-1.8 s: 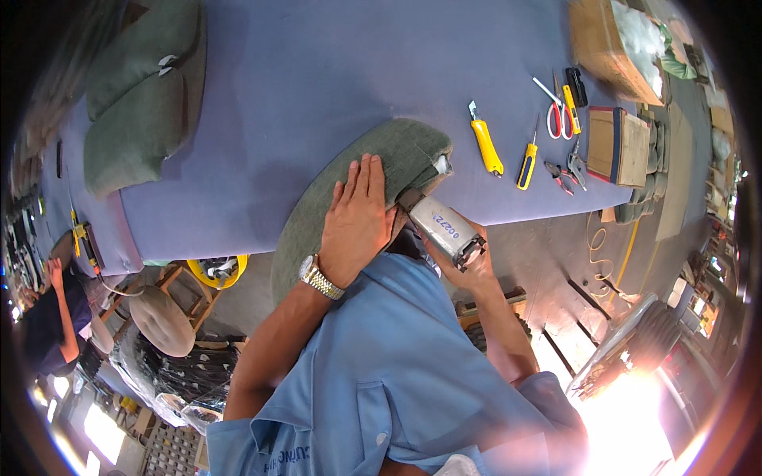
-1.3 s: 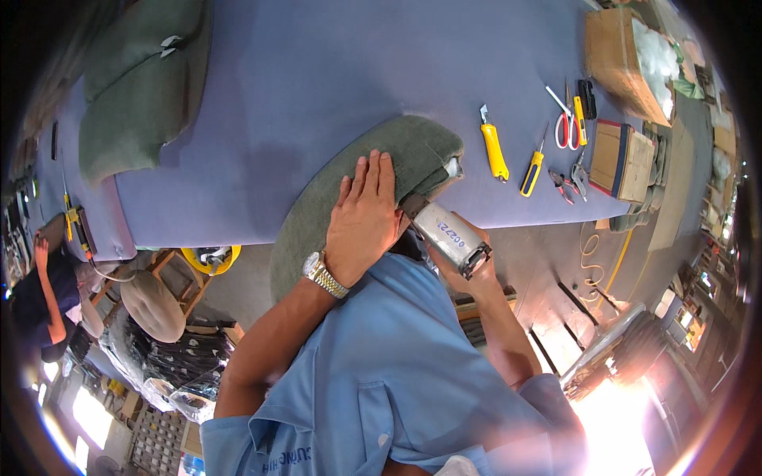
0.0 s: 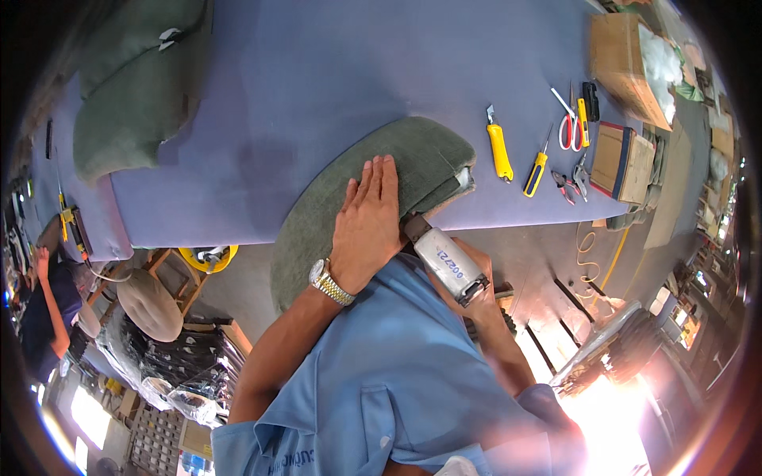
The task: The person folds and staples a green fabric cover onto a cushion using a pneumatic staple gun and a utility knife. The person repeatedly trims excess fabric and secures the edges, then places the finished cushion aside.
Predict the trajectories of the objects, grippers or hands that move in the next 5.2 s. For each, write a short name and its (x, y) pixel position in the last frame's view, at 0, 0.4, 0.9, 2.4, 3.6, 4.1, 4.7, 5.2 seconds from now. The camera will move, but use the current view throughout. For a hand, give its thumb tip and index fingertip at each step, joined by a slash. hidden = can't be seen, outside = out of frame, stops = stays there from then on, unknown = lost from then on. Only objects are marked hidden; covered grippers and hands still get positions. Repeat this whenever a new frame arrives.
green fabric cushion with white lining: (363, 190) (357, 186) (334, 196) (365, 164) (386, 150) (379, 151) (381, 154) (382, 156)
silver pneumatic staple gun: (448, 262) (451, 242) (439, 176) (469, 176) (451, 208) (453, 204) (456, 208) (455, 216)
left hand: (399, 218)/(385, 156) (405, 208)/(398, 146) (374, 188)/(361, 151) (417, 176)/(392, 125) (394, 183)/(366, 130) (395, 184)/(372, 129) unknown
right hand: (429, 269)/(433, 252) (428, 256)/(434, 233) (424, 198)/(436, 172) (453, 194)/(453, 176) (433, 221)/(435, 196) (437, 224)/(441, 197) (431, 234)/(439, 199) (436, 236)/(436, 208)

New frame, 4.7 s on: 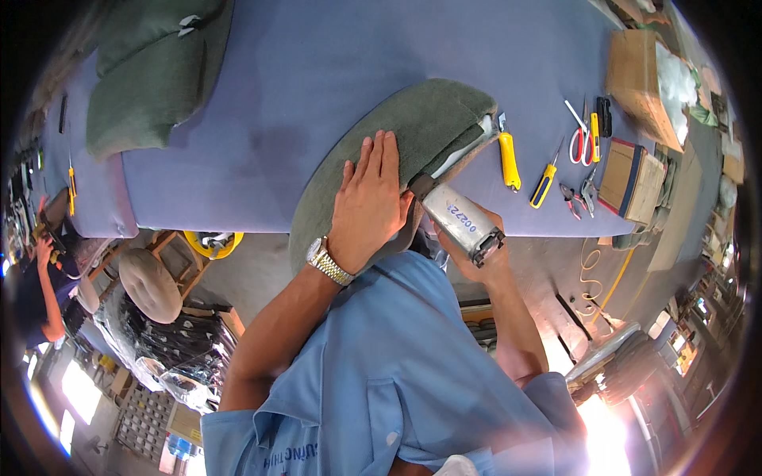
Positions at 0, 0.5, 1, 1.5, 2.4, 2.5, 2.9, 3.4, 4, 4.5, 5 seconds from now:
green fabric cushion with white lining: (389, 160) (392, 162) (394, 161) (381, 174) (388, 166) stops
silver pneumatic staple gun: (460, 220) (458, 228) (449, 237) (446, 211) (447, 236) (447, 236) (441, 242) (442, 237) (432, 244) (430, 255) (426, 247)
right hand: (433, 243)/(444, 209) (437, 246)/(440, 218) (433, 247)/(431, 227) (423, 235)/(447, 200) (423, 248)/(426, 227) (426, 248)/(425, 228) (425, 248)/(426, 228) (420, 255)/(426, 224) (415, 257)/(418, 234) (419, 282)/(421, 240) (412, 261)/(418, 234)

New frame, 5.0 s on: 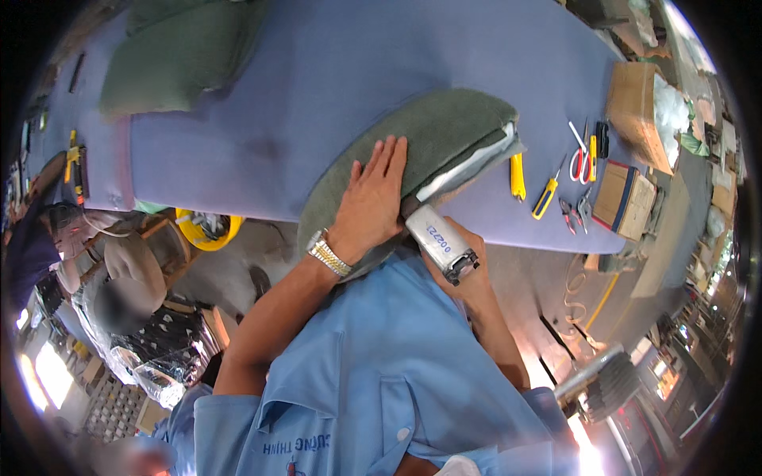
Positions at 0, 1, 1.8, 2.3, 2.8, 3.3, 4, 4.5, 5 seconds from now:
green fabric cushion with white lining: (407, 167) (379, 147) (355, 132) (355, 132) (355, 132) (355, 132) (354, 136) (367, 136) (369, 135)
silver pneumatic staple gun: (441, 242) (437, 160) hidden hidden hidden (408, 146) (406, 161) (387, 194) (384, 214)
left hand: (400, 217)/(400, 140) (345, 151)/(343, 115) unknown
right hand: (426, 255)/(434, 228) (421, 176)/(432, 158) (427, 184)/(451, 165) (422, 201)/(432, 169) (397, 194)/(403, 169) (383, 167)/(392, 147) (375, 177)/(381, 160) (365, 203)/(374, 175) (366, 224)/(375, 203)

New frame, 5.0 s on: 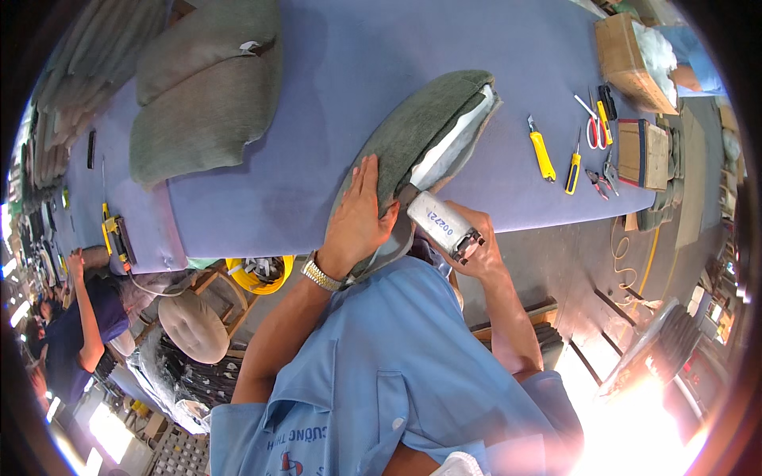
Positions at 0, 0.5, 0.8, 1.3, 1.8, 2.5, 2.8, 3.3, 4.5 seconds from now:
silver pneumatic staple gun: (442, 224) (446, 223) (445, 235) (445, 242) (439, 237) (436, 246) (434, 250) (433, 255) (424, 263)
left hand: (396, 207)/(370, 156) (393, 211)/(372, 157) (390, 217)/(372, 160) (391, 219)/(375, 158) (403, 229)/(387, 151) (387, 228)/(367, 170) (387, 231)/(367, 174) (387, 232)/(369, 171) (378, 244)/(353, 186)
right hand: (428, 236)/(432, 217) (435, 239)/(434, 214) (433, 247)/(434, 222) (431, 253)/(433, 231) (429, 248)/(426, 226) (422, 257)/(427, 235) (423, 266)/(423, 233) (422, 272)/(423, 236) (414, 276)/(413, 241)

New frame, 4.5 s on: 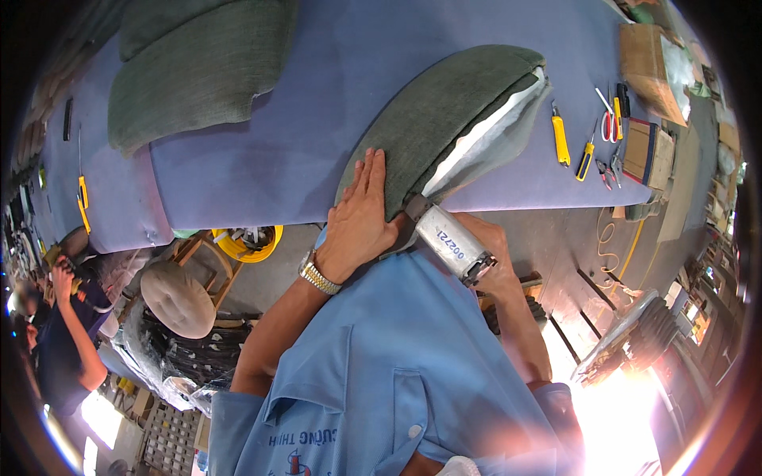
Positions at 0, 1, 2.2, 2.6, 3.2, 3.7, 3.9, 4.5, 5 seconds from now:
green fabric cushion with white lining: (438, 131) (440, 134) (435, 136) (437, 132) (434, 116) (366, 52) (422, 65) (418, 75) (418, 75)
silver pneumatic staple gun: (452, 242) (444, 243) (433, 257) (431, 254) (435, 243) (485, 259) (534, 256) (590, 326) (610, 324)
left hand: (398, 216)/(374, 151) (400, 218)/(384, 146) (390, 226)/(369, 164) (385, 227)/(369, 161) (395, 179)/(390, 118) (349, 92)/(361, 30) (461, 177)/(486, 135) (583, 300)/(592, 283) (596, 247)/(594, 230)
right hand: (441, 255)/(442, 217) (431, 259)/(439, 220) (422, 267)/(427, 233) (420, 273)/(424, 233) (428, 264)/(441, 224) (471, 273)/(493, 246) (516, 261)/(536, 241) (592, 333)/(599, 316) (609, 333)/(615, 320)

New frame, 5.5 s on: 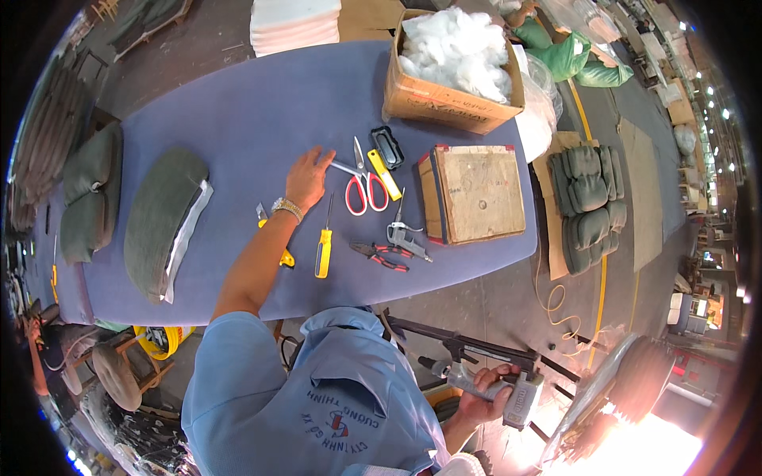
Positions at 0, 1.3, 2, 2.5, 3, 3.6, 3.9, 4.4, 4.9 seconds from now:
green fabric cushion with white lining: (167, 223) (167, 223) (167, 223) (167, 223) (167, 223) (193, 214) (174, 222) (182, 258) (197, 258)
silver pneumatic staple gun: (494, 378) outside (141, 450) (96, 404) (82, 384) (192, 271) (193, 277) stops
left hand: (323, 171)/(329, 155) (357, 448)/(371, 444) (158, 391)/(160, 362) (154, 363)/(140, 333) (174, 329)/(151, 279) (155, 275)/(163, 275) (133, 269)/(133, 271) (157, 326)/(161, 313) (158, 292)/(165, 279)
right hand: (506, 392)/(515, 365) (405, 452)/(401, 436) (267, 398)/(237, 375) (173, 367)/(160, 341) (150, 338)/(153, 315) (220, 270)/(227, 245) (216, 186)/(242, 181) (177, 188)/(202, 175) (158, 271)/(162, 260)

